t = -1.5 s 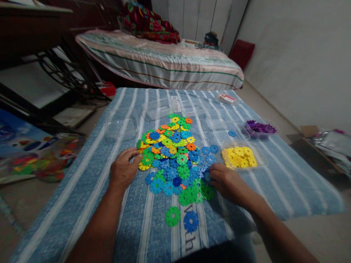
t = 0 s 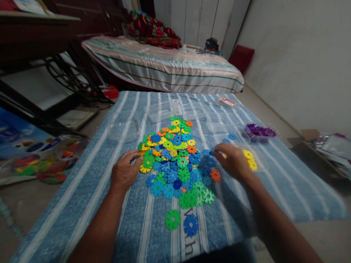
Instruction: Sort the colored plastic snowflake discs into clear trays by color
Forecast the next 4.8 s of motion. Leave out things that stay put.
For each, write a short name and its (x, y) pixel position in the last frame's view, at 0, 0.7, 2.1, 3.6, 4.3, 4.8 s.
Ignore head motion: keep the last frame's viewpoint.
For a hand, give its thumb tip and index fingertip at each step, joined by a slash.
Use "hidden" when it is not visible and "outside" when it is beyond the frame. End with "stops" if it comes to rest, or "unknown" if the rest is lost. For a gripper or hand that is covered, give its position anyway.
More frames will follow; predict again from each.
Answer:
light blue snowflake disc: (213, 153) (226, 137) (226, 137) hidden hidden hidden
light blue snowflake disc: hidden hidden hidden (201, 165) (200, 170) (213, 128)
right hand: (215, 152)/(214, 154) (205, 175)/(202, 175) (204, 179)/(205, 180) (211, 160)/(206, 161) (201, 172)/(200, 175) (208, 128)/(210, 127)

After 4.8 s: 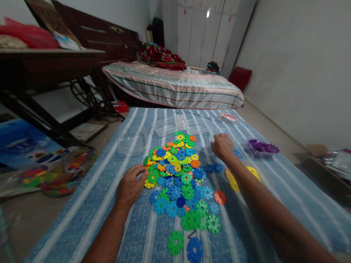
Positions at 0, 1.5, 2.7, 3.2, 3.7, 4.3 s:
left hand: (147, 172)/(147, 171) (147, 171)/(146, 172) (204, 211)/(205, 205) unknown
right hand: (212, 142)/(215, 141) (199, 167)/(200, 168) stops

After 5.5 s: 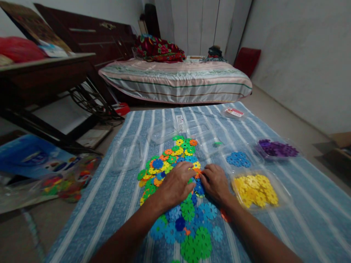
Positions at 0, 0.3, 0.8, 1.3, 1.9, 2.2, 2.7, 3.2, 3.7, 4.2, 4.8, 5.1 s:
green snowflake disc: hidden hidden hidden (177, 199) (196, 156) (211, 143) (211, 138) (211, 138) (211, 138) (211, 138) hidden hidden
green snowflake disc: hidden hidden hidden hidden hidden hidden (186, 180) (186, 179) (184, 177) (203, 145) (212, 144) (212, 144)
left hand: (194, 184)/(197, 179) (180, 203)/(191, 190) (180, 201)/(188, 193) (182, 198)/(183, 201) (199, 155)/(197, 158) (198, 162)/(197, 165) (185, 185)/(184, 189) (185, 184)/(185, 186) (182, 177)/(182, 183) (196, 145)/(197, 147) (185, 217)/(192, 202) (184, 216)/(191, 202)

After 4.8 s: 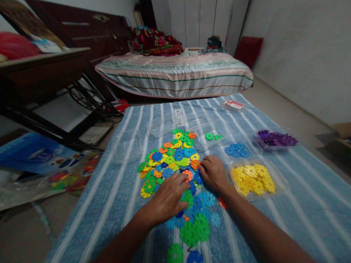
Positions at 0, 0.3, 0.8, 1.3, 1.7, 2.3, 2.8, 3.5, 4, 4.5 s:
green snowflake disc: (186, 193) (186, 193) (185, 191) (193, 157) (211, 136) (210, 137) (210, 137) (210, 137) (210, 137) hidden
green snowflake disc: (187, 200) (187, 200) (187, 200) (187, 200) (187, 200) (187, 200) (187, 200) (188, 201) (182, 199) (210, 137)
left hand: (183, 205)/(190, 192) (183, 204)/(189, 192) (184, 202)/(189, 186) (198, 161)/(195, 157) (206, 135)/(204, 131) (186, 205)/(190, 197) (184, 206)/(190, 202) (181, 208)/(189, 201) (187, 207)/(181, 208) (203, 136)/(202, 133)

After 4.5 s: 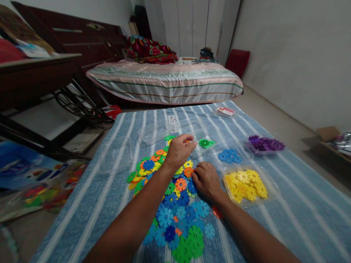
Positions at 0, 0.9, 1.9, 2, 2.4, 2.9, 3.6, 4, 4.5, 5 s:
left hand: (196, 144)/(195, 140) (100, 177)/(99, 179) (113, 177)/(111, 179) (113, 178)/(112, 179) (117, 177)/(115, 177) (119, 177)/(118, 175) stops
right hand: (192, 172)/(193, 176) (194, 173)/(194, 176) (197, 181)/(196, 181) (198, 181)/(196, 181) (198, 183)/(196, 184) (199, 184)/(197, 185) (198, 181)/(197, 184) stops

